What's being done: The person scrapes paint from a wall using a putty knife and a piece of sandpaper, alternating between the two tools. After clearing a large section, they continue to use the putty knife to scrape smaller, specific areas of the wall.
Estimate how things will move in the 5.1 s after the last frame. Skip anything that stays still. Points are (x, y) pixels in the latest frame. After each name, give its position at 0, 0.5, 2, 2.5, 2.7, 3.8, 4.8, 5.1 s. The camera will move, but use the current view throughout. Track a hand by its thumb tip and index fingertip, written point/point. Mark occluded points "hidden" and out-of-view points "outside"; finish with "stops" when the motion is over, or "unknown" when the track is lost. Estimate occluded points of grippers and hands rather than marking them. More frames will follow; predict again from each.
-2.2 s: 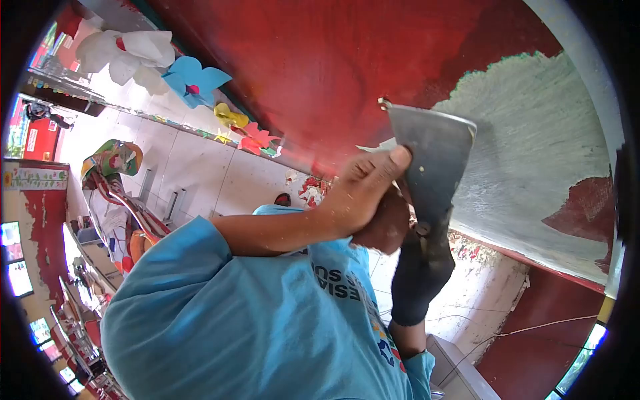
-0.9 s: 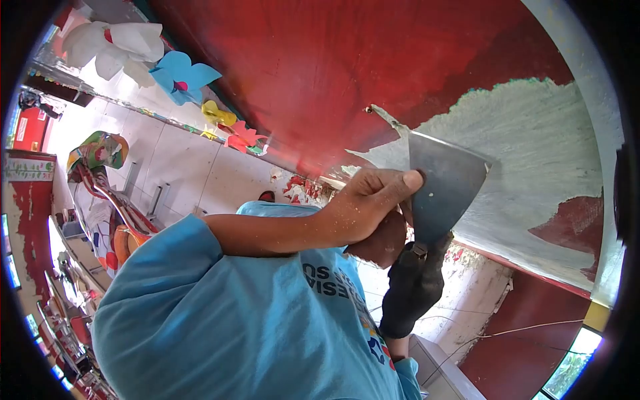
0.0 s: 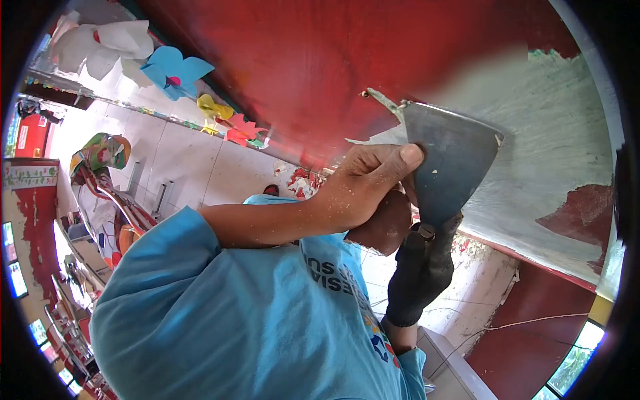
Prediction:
metal putty knife: (446, 172) (440, 169) (450, 180) (456, 188) (456, 187) (457, 187) (461, 179) (462, 183)
left hand: (413, 152)/(417, 199) (406, 148)/(415, 196) (414, 149)/(418, 201) (419, 159)/(421, 203) (419, 161)/(423, 207) (427, 157)/(423, 206) (427, 150)/(430, 203) (436, 160)/(427, 211)
right hand: (410, 236)/(441, 205) (412, 235)/(442, 202) (412, 243)/(441, 214) (417, 252)/(454, 224) (414, 250)/(451, 221) (413, 252)/(448, 222) (415, 248)/(451, 220) (417, 248)/(447, 222)

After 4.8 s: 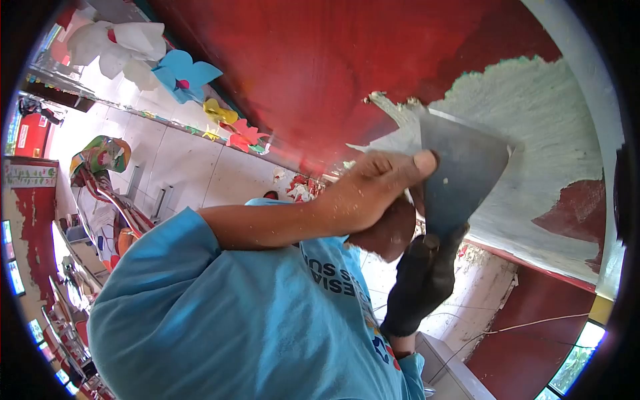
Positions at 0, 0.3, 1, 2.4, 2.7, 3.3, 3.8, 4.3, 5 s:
metal putty knife: (457, 180) (458, 184) (461, 170) (468, 190) (470, 192) (471, 185) (455, 169) (361, 199) (346, 154)
reddish-brown piece of sandpaper: (391, 233) (389, 236) (389, 226) (397, 237) (403, 240) (405, 231) (379, 220) (300, 194) hidden
left hand: (424, 152)/(427, 203) (433, 161)/(425, 211) (428, 141)/(428, 196) (431, 157)/(430, 204) (446, 164)/(438, 212) (446, 154)/(439, 199) (427, 122)/(429, 188) (306, 175)/(306, 195) (198, 191)/(199, 198)
right hand: (414, 248)/(448, 221) (415, 248)/(444, 222) (415, 240)/(454, 211) (419, 259)/(461, 228) (422, 260)/(462, 229) (427, 252)/(461, 222) (408, 238)/(452, 203) (343, 239)/(369, 219) (319, 192)/(340, 164)

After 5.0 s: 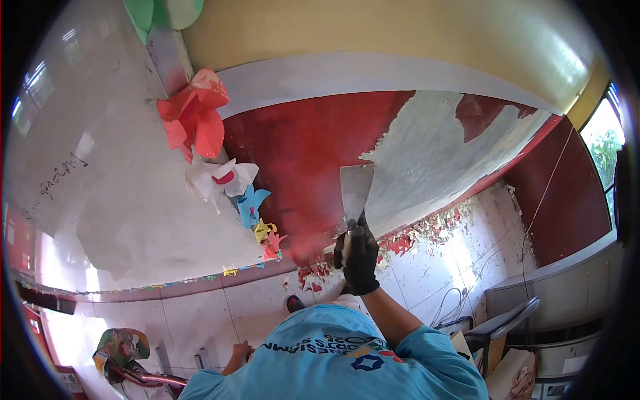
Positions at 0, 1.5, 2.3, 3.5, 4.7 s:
metal putty knife: (355, 198) (375, 297) (399, 331) (383, 314) (371, 342)
reddish-brown piece of sandpaper: hidden hidden (276, 359) (324, 351) (352, 348)
left hand: (243, 326)/(247, 332) (265, 385)/(268, 389) (272, 342)/(272, 346) (323, 340)/(321, 339) (347, 337)/(349, 338)
right hand: (360, 225)/(354, 208) (382, 312)/(378, 305) (399, 339)/(400, 341) (391, 329)/(384, 326) (391, 355)/(384, 356)

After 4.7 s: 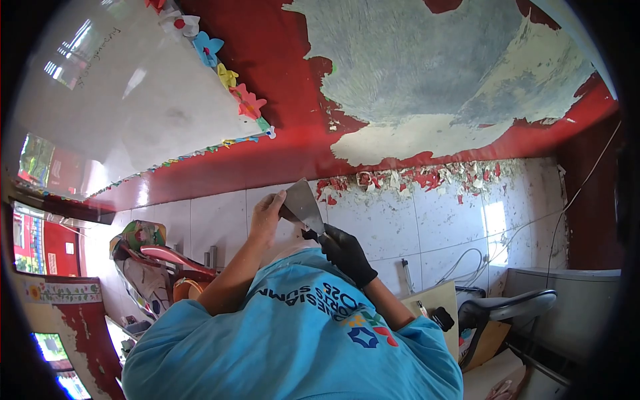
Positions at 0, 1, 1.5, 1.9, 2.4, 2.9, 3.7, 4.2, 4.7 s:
metal putty knife: (308, 210) (306, 222) (306, 218) (304, 211) (336, 176) (362, 116) (351, 79) (340, 36) (336, 9)
reddish-brown piece of sandpaper: (287, 211) (285, 218) (282, 217) (283, 214) (315, 176) (344, 121) (335, 88) (320, 41) (314, 16)
left hand: (282, 192)/(288, 199) (284, 200)/(289, 204) (273, 202)/(280, 202) (277, 205)/(279, 200) (314, 163)/(319, 163) (342, 102)/(345, 102) (339, 76)/(343, 80) (319, 26)/(323, 44) (309, 0)/(326, 9)
right hand: (324, 236)/(321, 239) (324, 246)/(319, 243) (324, 243)/(319, 245) (322, 238)/(319, 241) (346, 203)/(342, 209) (369, 139)/(364, 149) (352, 102)/(349, 109) (345, 68)/(351, 51) (350, 39)/(355, 21)

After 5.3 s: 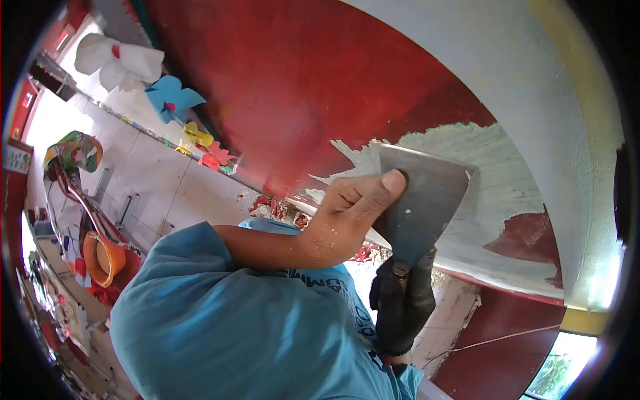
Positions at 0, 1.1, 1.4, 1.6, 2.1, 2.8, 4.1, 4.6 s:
metal putty knife: (418, 212) (405, 214) (410, 218) (404, 210) (408, 208) (404, 217) (392, 211) (392, 213)
reddish-brown piece of sandpaper: (382, 226) (362, 238) (368, 238) (360, 231) (365, 228) (365, 236) (355, 226) (356, 230)
left hand: (387, 178)/(414, 201) (386, 185)/(394, 226) (387, 193)/(394, 226) (388, 180)/(388, 222) (395, 176)/(391, 222) (389, 190)/(388, 215) (375, 182)/(384, 212) (374, 186)/(384, 211)
right hand: (387, 278)/(407, 246) (379, 275)/(405, 242) (382, 276)/(404, 242) (383, 270)/(403, 236) (386, 266)/(401, 234) (381, 268)/(398, 238) stops

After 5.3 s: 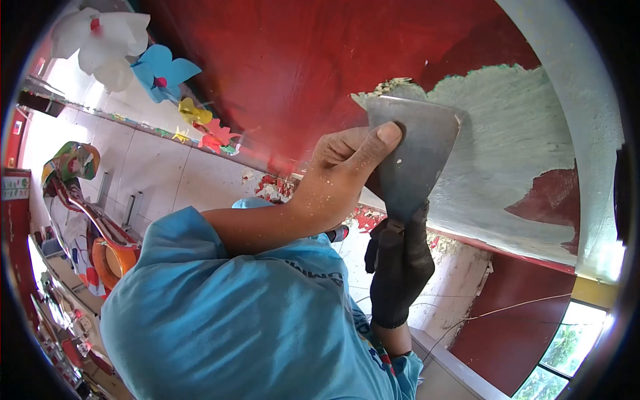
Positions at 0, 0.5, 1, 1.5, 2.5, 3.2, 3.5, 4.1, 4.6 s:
metal putty knife: (411, 166) (406, 164) (433, 180) (456, 172) (449, 173) (445, 171) (447, 173) (441, 176) (441, 167)
reddish-brown piece of sandpaper: (374, 183) (367, 180) (394, 209) (414, 203) (414, 193) (412, 193) (414, 194) (406, 196) (412, 190)
left hand: (391, 131)/(407, 160) (388, 129)/(400, 164) (410, 149)/(415, 178) (445, 151)/(445, 192) (434, 138)/(443, 174) (429, 138)/(439, 168) (430, 142)/(441, 171) (427, 140)/(438, 166) (446, 132)/(439, 176)
right hand: (394, 233)/(414, 196) (394, 226)/(413, 191) (415, 237)/(428, 209) (430, 241)/(446, 207) (430, 234)/(448, 199) (420, 236)/(446, 198) (415, 243)/(444, 205) (407, 239)/(438, 200) (407, 232)/(436, 191)

